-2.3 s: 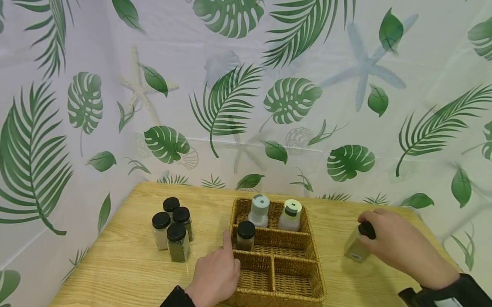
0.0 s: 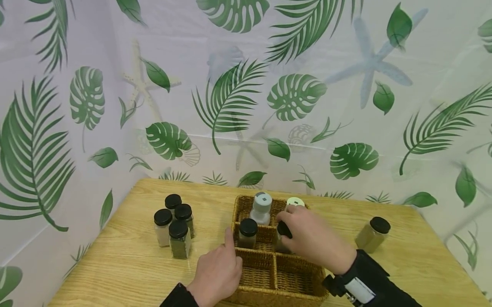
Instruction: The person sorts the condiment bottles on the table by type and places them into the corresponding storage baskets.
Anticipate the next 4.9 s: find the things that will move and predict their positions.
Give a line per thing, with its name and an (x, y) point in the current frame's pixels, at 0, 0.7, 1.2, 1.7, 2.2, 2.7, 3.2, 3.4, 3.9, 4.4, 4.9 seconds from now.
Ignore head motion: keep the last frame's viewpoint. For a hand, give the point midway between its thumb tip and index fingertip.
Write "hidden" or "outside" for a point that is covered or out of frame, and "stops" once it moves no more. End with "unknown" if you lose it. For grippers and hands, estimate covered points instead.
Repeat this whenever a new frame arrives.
right hand: (284, 224) (278, 228) (278, 228) (278, 227) (295, 222) (326, 219) (353, 218) (362, 218) (369, 219) stops

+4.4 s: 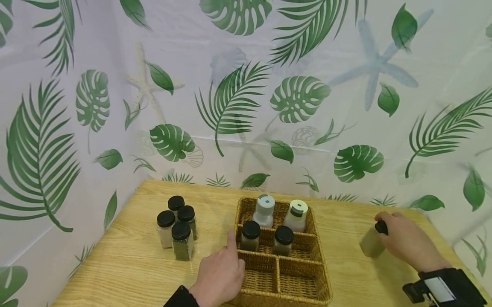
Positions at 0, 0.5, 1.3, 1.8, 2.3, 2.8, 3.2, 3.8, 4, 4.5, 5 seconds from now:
black-lidded jar of brown spice: (374, 240) (375, 241) (364, 235) (351, 232) (333, 232) (314, 237) (309, 241) (307, 244) stops
right hand: (375, 220) (373, 223) (361, 215) (350, 211) (334, 213) (314, 217) (310, 225) (307, 229) (307, 231) (304, 230) (306, 224)

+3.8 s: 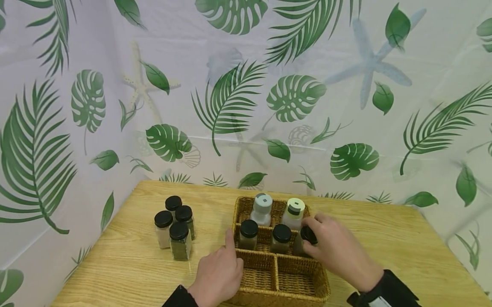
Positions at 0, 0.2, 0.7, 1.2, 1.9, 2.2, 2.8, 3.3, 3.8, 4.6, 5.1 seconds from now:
left hand: (244, 235) (245, 235) (245, 235) (245, 235) (245, 235) (246, 235) (245, 236) (245, 235) (245, 233) (219, 217) (197, 222)
right hand: (305, 227) (304, 229) (302, 228) (304, 222) (321, 220) (318, 220) (313, 216) (313, 211) stops

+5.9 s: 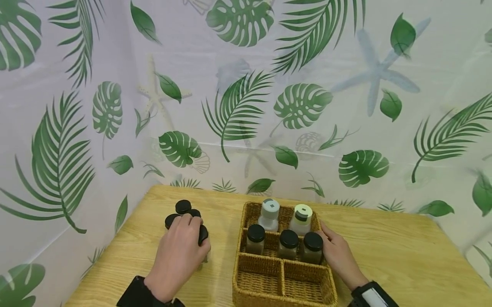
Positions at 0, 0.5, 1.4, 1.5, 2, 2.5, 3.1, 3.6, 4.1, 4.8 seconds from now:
black-lidded jar of dark green herbs: (202, 243) (235, 238) (320, 266) (322, 268) (327, 278) hidden hidden (318, 284) stops
left hand: (214, 224) (247, 223) (325, 251) (328, 253) (333, 262) (333, 269) (335, 264) (316, 254) (276, 235) (223, 216)

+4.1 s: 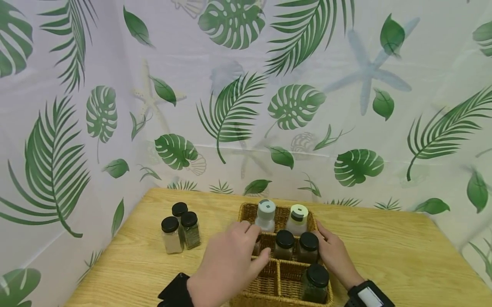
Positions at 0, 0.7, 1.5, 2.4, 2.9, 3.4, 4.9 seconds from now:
black-lidded jar of grey-green spice: (191, 230) (193, 229) (195, 227) (196, 230) (197, 231) (202, 229) (270, 247)
left hand: (270, 235) (218, 217) (208, 217) (208, 215) (208, 216) (213, 213) (279, 231)

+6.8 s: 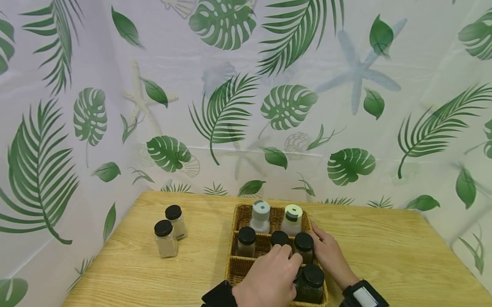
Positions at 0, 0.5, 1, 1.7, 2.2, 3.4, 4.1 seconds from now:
left hand: (300, 264) (299, 263) (300, 264) (264, 240) (237, 237) (187, 222) (184, 221)

